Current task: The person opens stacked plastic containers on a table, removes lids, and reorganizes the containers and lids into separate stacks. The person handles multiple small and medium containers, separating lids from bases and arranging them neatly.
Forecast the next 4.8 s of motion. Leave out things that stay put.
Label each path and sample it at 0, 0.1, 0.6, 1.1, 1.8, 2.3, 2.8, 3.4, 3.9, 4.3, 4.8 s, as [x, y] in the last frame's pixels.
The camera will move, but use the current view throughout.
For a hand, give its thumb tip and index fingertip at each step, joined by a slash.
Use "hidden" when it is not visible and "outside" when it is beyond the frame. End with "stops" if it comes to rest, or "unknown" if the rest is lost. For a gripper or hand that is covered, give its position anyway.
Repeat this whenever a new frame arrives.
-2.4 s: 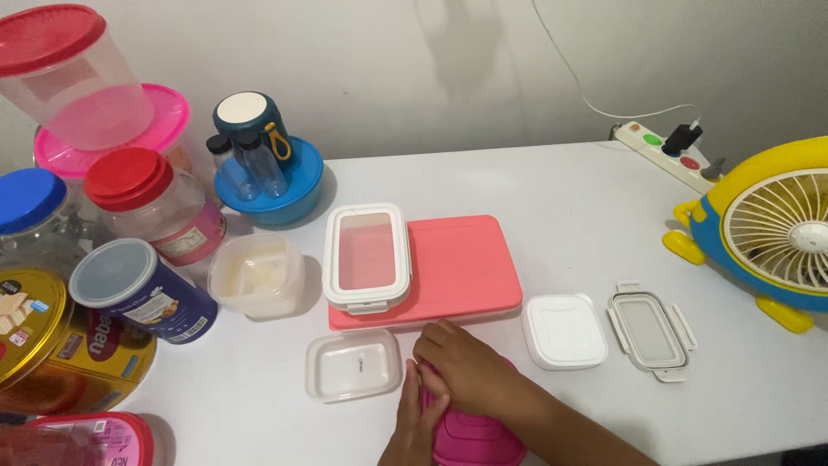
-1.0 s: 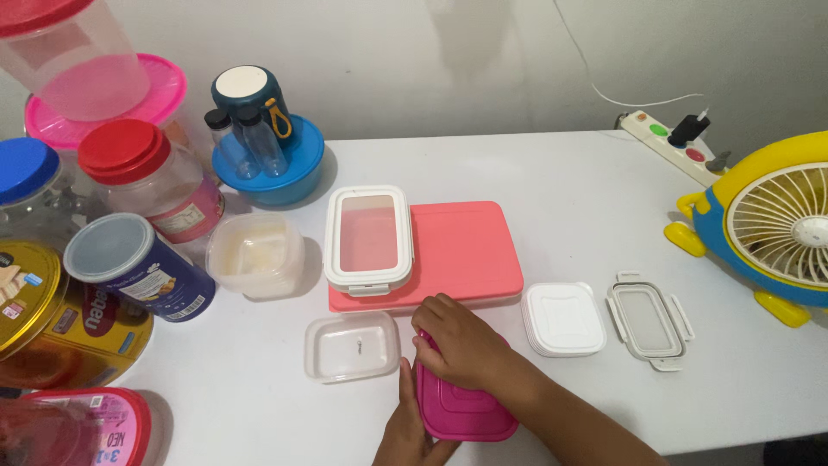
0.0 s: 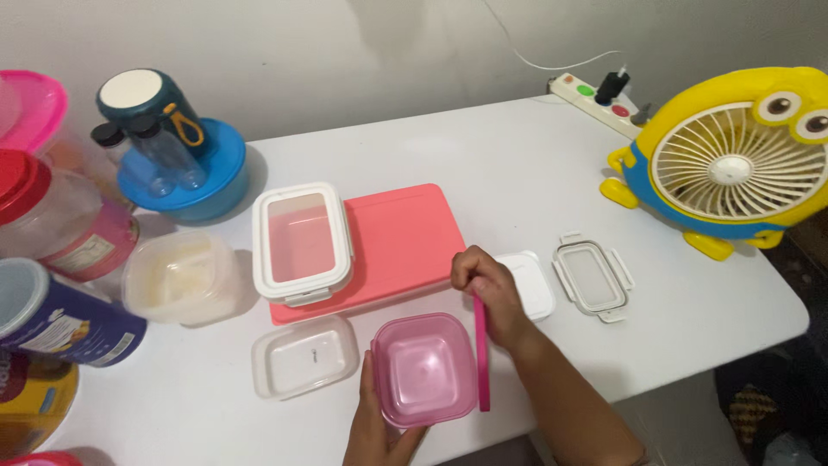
magenta square lid: [483, 349] [500, 340] [548, 266] [517, 285] [516, 279] [516, 272] [517, 279] stops
pink translucent square container: [426, 369] [426, 369] [426, 371] [420, 371] [425, 364] [275, 406] [172, 418] [167, 420] [165, 420] [165, 433] [160, 444]
stack of translucent square containers: [181, 278] [181, 278] [181, 278] [181, 278] [181, 278] [181, 278] [181, 278] [171, 278] [162, 287] [100, 377] [147, 407]
left hand: [430, 416]/[366, 351] [432, 415]/[371, 348] [436, 407]/[378, 339] [431, 408]/[373, 340] [431, 418]/[375, 348] [306, 454]/[219, 409] [206, 464]/[120, 424] [196, 465]/[118, 418] [195, 464]/[114, 418] [194, 462]/[60, 439] [192, 463]/[59, 440]
right hand: [476, 281]/[469, 285] [519, 279]/[502, 286] [607, 290]/[607, 286] [560, 317]/[565, 310] [563, 313]/[567, 301] [554, 307]/[561, 297] [342, 396]/[322, 378] [196, 317]/[154, 291] [184, 321]/[158, 312] [146, 435]/[110, 413] [193, 441]/[175, 437]

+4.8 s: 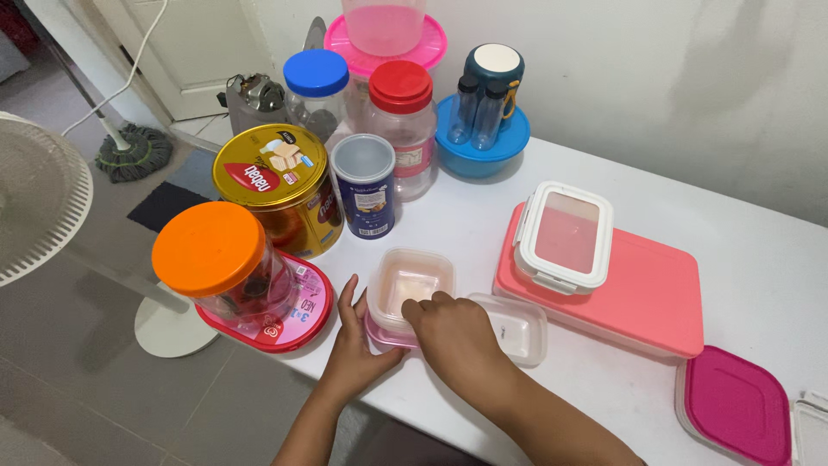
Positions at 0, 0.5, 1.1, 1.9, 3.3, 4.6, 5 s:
pink translucent square container: [404, 321] [407, 316] [445, 248] stops
stack of translucent square containers: [410, 291] [418, 288] [448, 221] stops
small clear rectangular container: [508, 330] [508, 330] [508, 330] [498, 321] [410, 298] stops
larger white clip-lock lid: [565, 234] [565, 234] [565, 234] [568, 230] [574, 380] [565, 423] [567, 422]
medium translucent rectangular container: [561, 249] [561, 249] [561, 249] [564, 244] [566, 390] [559, 432] [562, 431]
left hand: [405, 349]/[352, 275] [407, 341]/[372, 274] [444, 267]/[420, 208] [518, 360]/[526, 330] [513, 416]/[512, 373] [557, 441]/[573, 430] [561, 446]/[573, 433]
right hand: [429, 335]/[423, 324] [457, 313]/[459, 276] [614, 260]/[623, 234] [591, 241]/[618, 212] [609, 386]/[621, 331] [569, 330]/[566, 354] [573, 330]/[570, 343]

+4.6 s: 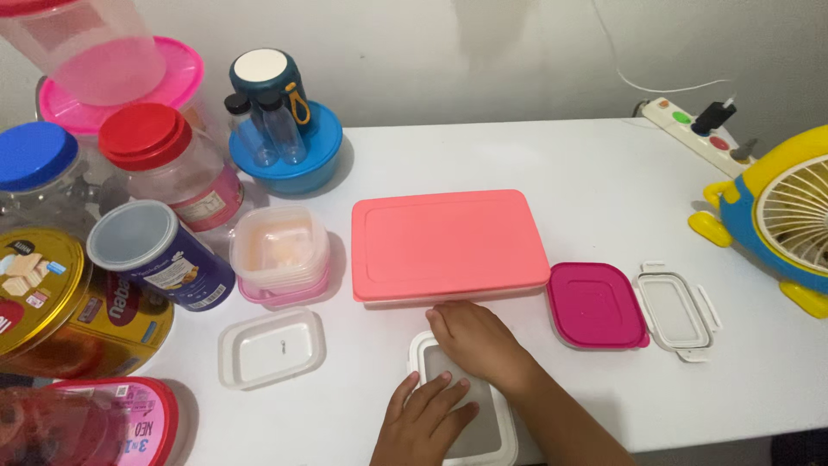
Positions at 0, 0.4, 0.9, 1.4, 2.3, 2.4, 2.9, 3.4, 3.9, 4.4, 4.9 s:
larger white clip-lock lid: [462, 400] [463, 399] [462, 395] [460, 391] [461, 390] [464, 387] [459, 377] [449, 363] [448, 363] [449, 360] [476, 377]
medium translucent rectangular container: [462, 409] [463, 408] [461, 404] [459, 400] [460, 399] [463, 396] [458, 386] [449, 373] [448, 372] [449, 370] [475, 385]
left hand: [457, 424]/[469, 405] [462, 427]/[470, 408] outside/[470, 398] outside/[470, 400] [502, 449]/[481, 384] [504, 443]/[481, 381] [502, 428]/[478, 369] [496, 415]/[470, 357] [493, 415]/[469, 357] [497, 419]/[468, 354] [499, 444]/[488, 377]
right hand: [433, 311]/[443, 333] [435, 310]/[441, 321] [473, 322]/[472, 326] [486, 348]/[480, 337] [430, 351]/[441, 347] [429, 351]/[441, 346] [448, 316]/[460, 315] [502, 343]/[494, 370] [500, 342]/[491, 368] [494, 336]/[500, 353] [451, 320]/[464, 301]

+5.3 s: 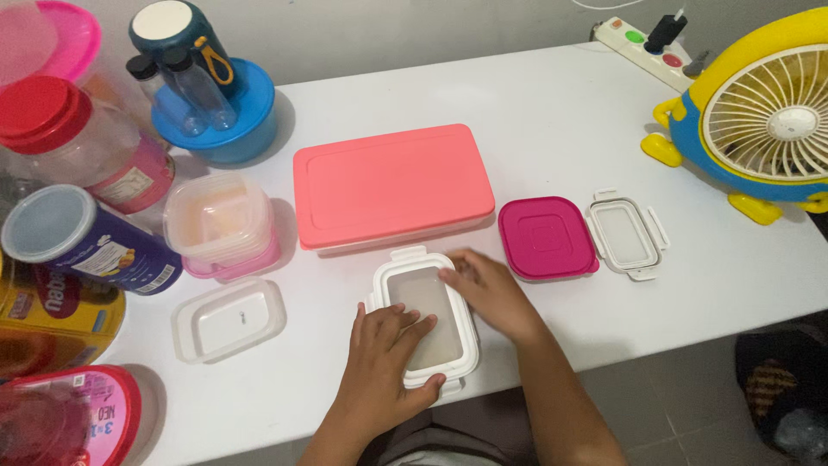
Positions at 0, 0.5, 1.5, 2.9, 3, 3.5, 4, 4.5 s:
larger white clip-lock lid: [424, 320] [421, 316] [429, 317] [492, 309] [530, 306] [671, 358] [619, 356] [624, 358]
left hand: [439, 380]/[431, 317] [435, 381]/[428, 317] [396, 352]/[370, 301] [402, 361]/[364, 280] [398, 358]/[354, 278] [444, 383]/[445, 364] [565, 425]/[586, 401] [557, 411]/[580, 394]
right hand: [443, 271]/[444, 266] [462, 290]/[449, 310] [421, 266]/[413, 244] [515, 236]/[486, 243] [563, 244]/[526, 248] [689, 422]/[688, 401] [638, 421]/[650, 398] [660, 293]/[652, 275]

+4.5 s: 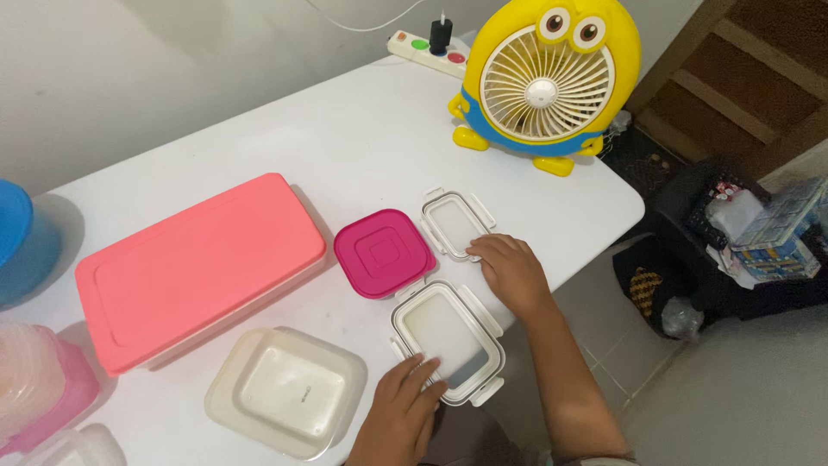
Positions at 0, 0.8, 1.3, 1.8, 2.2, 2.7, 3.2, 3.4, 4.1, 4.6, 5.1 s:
small clear rectangular container: [75, 450] [75, 450] [75, 450] [75, 450] [75, 450] [75, 450] [75, 450] outside [257, 391] [259, 396] [247, 404]
larger white clip-lock lid: [446, 340] [451, 343] [449, 341] [473, 307] [477, 231] [473, 202] stops
medium translucent rectangular container: [286, 391] [286, 391] [286, 391] [286, 391] [286, 391] [286, 391] [286, 391] [271, 389] [225, 407] [240, 404] [235, 410]
small white clip-lock lid: [457, 225] [459, 330] [449, 336] [474, 303] [477, 228] [462, 204] stops
left hand: [431, 410]/[442, 386] [435, 405]/[433, 382] [436, 406]/[428, 385] [442, 415]/[432, 388] [442, 424]/[436, 394] outside outside outside [213, 457]/[222, 421] [213, 461]/[249, 420] [242, 442]/[232, 462]
right hand: [484, 261]/[471, 249] [501, 370]/[485, 362] [475, 414]/[463, 375] [476, 370]/[475, 339] [476, 281]/[474, 254] [453, 258]/[452, 229] [362, 384]/[346, 345] [315, 398]/[295, 370] [306, 344]/[287, 316] [305, 349]/[286, 321] [305, 353]/[285, 328]

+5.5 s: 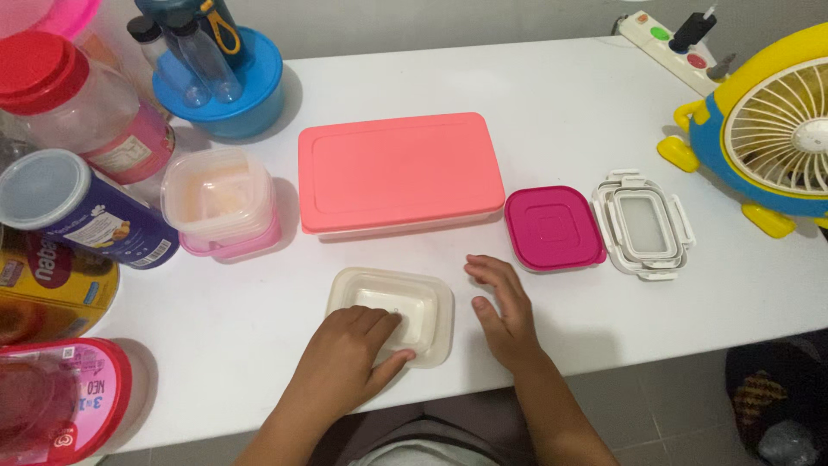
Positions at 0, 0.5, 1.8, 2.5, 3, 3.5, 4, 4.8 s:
pink translucent square container: [229, 224] [229, 224] [240, 219] [201, 266] [191, 311] [176, 316] [168, 319] [168, 319]
stack of translucent square containers: [216, 195] [216, 195] [216, 195] [186, 235] [170, 284] [155, 288] stops
small clear rectangular container: [391, 315] [391, 317] [223, 321] [204, 315] stops
medium translucent rectangular container: [389, 317] [390, 317] [226, 321] [216, 321] [213, 316] stops
large container with salmon-pink lid: [400, 175] [400, 175] [400, 175] [400, 175] [400, 175] [400, 175] [390, 176] [401, 212]
left hand: [406, 356]/[393, 321] [364, 367]/[337, 296] [208, 374]/[154, 334] [196, 364]/[133, 332] [184, 362]/[130, 336] [189, 362]/[135, 341] [191, 382]/[98, 386] [369, 278]/[343, 229]
right hand: [474, 296]/[469, 268] [469, 323]/[469, 281] [253, 250]/[259, 237] [201, 306]/[212, 304] [193, 352]/[206, 352] [177, 368]/[171, 351] [351, 247]/[348, 185] [451, 242]/[417, 234]

